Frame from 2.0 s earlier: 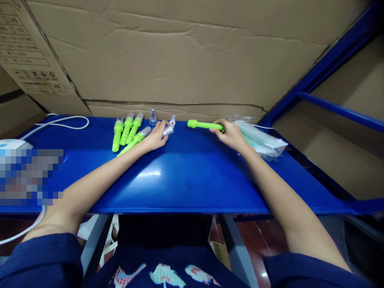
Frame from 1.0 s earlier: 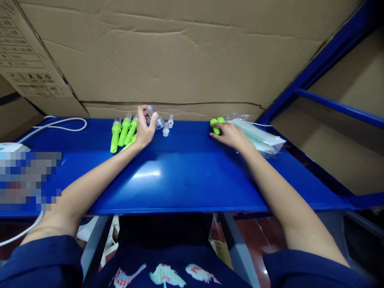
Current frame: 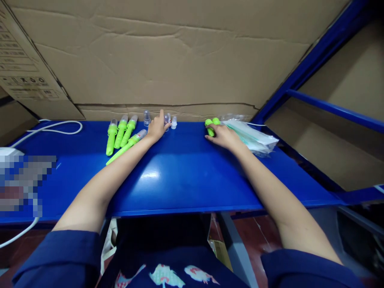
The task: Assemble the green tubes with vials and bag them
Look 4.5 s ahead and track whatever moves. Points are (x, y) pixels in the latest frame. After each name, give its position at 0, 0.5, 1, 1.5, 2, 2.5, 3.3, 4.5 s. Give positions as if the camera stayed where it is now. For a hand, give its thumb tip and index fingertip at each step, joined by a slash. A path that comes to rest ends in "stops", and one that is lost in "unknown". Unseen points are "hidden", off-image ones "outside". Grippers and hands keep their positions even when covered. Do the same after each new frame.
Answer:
green tube: (210, 128) (209, 129) (217, 135) stops
green tube: (123, 150) (123, 150) (138, 149) (156, 147) (180, 145) (174, 146) (172, 142) (190, 133)
clear plastic cap: (166, 119) (152, 121) (152, 117) stops
clear plastic cap: (142, 134) hidden hidden hidden (162, 140) (160, 141) (157, 143) (153, 132)
left hand: (170, 125)/(164, 114) (155, 124)/(151, 116) (153, 118)/(147, 111) unknown
right hand: (207, 136)/(207, 128) (204, 138)/(205, 130) (215, 137)/(213, 137) (193, 141)/(194, 142) (181, 151)/(185, 144) (184, 146)/(183, 144) (184, 139)/(187, 140) (195, 132)/(198, 130)

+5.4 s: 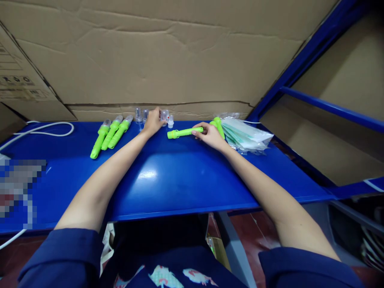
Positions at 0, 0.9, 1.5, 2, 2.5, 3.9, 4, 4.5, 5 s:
green tube: (185, 132) (184, 133) (183, 134) (193, 129) (209, 136) (201, 126) (201, 126) (203, 130) (203, 130)
green tube: (118, 134) (118, 134) (118, 134) (118, 134) (118, 134) (128, 142) (132, 144) (160, 152) (167, 143)
clear plastic cap: (162, 115) (138, 114) (138, 118) (138, 122) stops
clear plastic cap: (129, 119) (129, 119) (129, 119) (129, 119) (129, 119) (124, 124) (126, 127) (141, 145) (146, 146)
small white vial: (164, 118) (155, 127) (158, 132) (162, 124) hidden (162, 120) stops
left hand: (166, 123)/(164, 114) (144, 123)/(138, 114) (153, 135)/(153, 131) (163, 121)/(161, 120) (168, 119)/(166, 113) (127, 129)/(121, 131) (123, 132)/(124, 126) (142, 151)/(146, 144) (153, 146)/(144, 153)
right hand: (189, 132)/(193, 130) (188, 135)/(191, 133) (188, 136)/(190, 134) (199, 131)/(201, 129) (206, 138)/(215, 126) (202, 127)/(210, 128) (199, 128)/(208, 129) (176, 144)/(178, 146) (181, 142)/(176, 138)

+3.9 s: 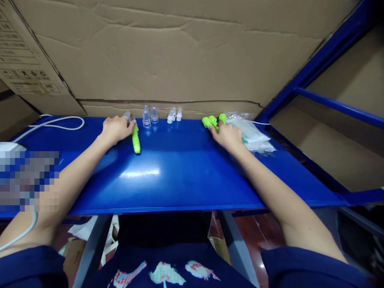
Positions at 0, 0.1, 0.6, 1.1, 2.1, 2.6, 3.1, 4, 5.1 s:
green tube: (136, 138) (140, 140) (167, 149) (176, 140) (171, 141) (174, 137) (182, 132) (187, 130) (185, 133)
clear plastic cap: (131, 120) (133, 123) (148, 141) (154, 143) (144, 144) (149, 142) (147, 134) (176, 111) hidden
small white vial: hidden hidden hidden hidden hidden hidden (152, 132) (174, 120) (172, 116)
left hand: (134, 125)/(128, 127) (131, 128)/(132, 122) (149, 148)/(153, 141) (161, 143)/(152, 150) (156, 137)/(149, 151) (160, 138)/(156, 144) (154, 134)/(151, 130) (179, 118)/(177, 109) (175, 129)/(174, 128)
right hand: (209, 126)/(218, 127) (207, 127)/(215, 128) (183, 142)/(185, 144) (188, 140)/(184, 136) (179, 140)/(181, 136) (181, 135)/(181, 134) (190, 131)/(191, 127) (194, 129)/(194, 125) (190, 133)/(190, 129)

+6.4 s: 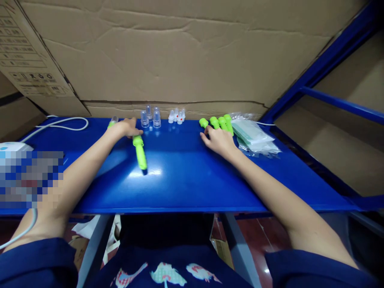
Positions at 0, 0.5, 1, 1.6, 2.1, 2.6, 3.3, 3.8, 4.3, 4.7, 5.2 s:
green tube: (140, 152) (180, 156) (177, 147) (176, 142) (192, 132) (193, 131) (195, 132) (205, 129) (198, 127) stops
green tube: (111, 126) (111, 126) (111, 126) (111, 126) (111, 126) (111, 126) (111, 126) (118, 139) (124, 153) (145, 157) (160, 157)
clear plastic cap: (136, 134) (163, 149) (159, 150) (155, 145) (155, 135) (171, 114) (153, 123) stops
clear plastic cap: (115, 119) (115, 119) (115, 119) (115, 119) (115, 119) (115, 119) (115, 119) (119, 130) (121, 134) (120, 145) (131, 168)
small white vial: hidden hidden hidden hidden (159, 132) (173, 121) stops
left hand: (144, 133)/(139, 126) (170, 157)/(169, 144) (173, 139)/(165, 158) (166, 138)/(159, 152) (160, 132)/(157, 129) (175, 121)/(171, 113) (158, 128)/(152, 116) (142, 116)/(136, 106) (131, 137)/(126, 135) (128, 141)/(130, 138) (155, 169)/(154, 162)
right hand: (196, 134)/(202, 134) (179, 161)/(182, 152) (182, 144)/(180, 141) (185, 141)/(187, 140) (198, 131)/(200, 127) (196, 132)/(199, 128) (196, 133)/(197, 130) (197, 135)/(204, 129) (193, 134)/(197, 133) (190, 138)/(192, 139) (174, 157)/(169, 144)

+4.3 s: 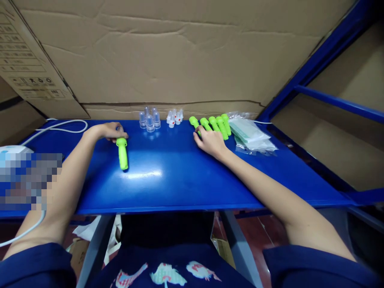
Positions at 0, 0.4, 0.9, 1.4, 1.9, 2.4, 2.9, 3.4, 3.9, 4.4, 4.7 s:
green tube: (123, 154) (144, 157) (159, 157) (175, 148) (177, 143) (179, 142) (186, 133) (184, 135) stops
clear plastic cap: (120, 135) (119, 146) (130, 168) (144, 157) (158, 146) (157, 143) (147, 137) (166, 122) (167, 113) (139, 110) (139, 127)
small white vial: hidden hidden hidden hidden hidden hidden (151, 137) (169, 123) (168, 126) stops
left hand: (130, 138)/(125, 136) (127, 142)/(129, 139) (154, 169)/(153, 162) (169, 148)/(164, 147) (171, 146)/(161, 151) (167, 148)/(162, 141) (154, 140)/(152, 131) (170, 129)/(167, 121) (172, 121)/(167, 111) (151, 114)/(144, 102) (145, 133)/(139, 124)
right hand: (191, 133)/(195, 133) (188, 138)/(190, 139) (172, 157)/(167, 144) (177, 150)/(175, 146) (181, 141)/(183, 140) (181, 143)/(183, 141) (191, 135)/(194, 131) (189, 139)/(191, 134) stops

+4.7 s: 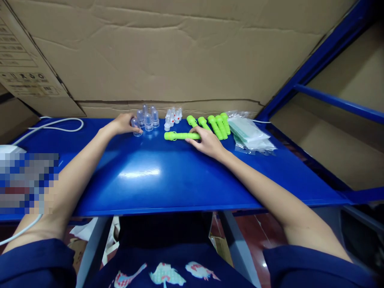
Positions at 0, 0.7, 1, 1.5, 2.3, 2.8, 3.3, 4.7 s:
small white vial: (167, 125) (172, 121) (172, 119) (172, 124) (176, 128) (176, 129) (172, 119) hidden
left hand: (143, 132)/(137, 122) (169, 126)/(175, 118) (170, 123)/(176, 113) (165, 125)/(169, 116) (179, 127)/(176, 125) (175, 132)/(170, 128) (177, 120)/(173, 117) (153, 126)/(161, 126)
right hand: (186, 140)/(189, 135) (184, 144)/(189, 142) stops

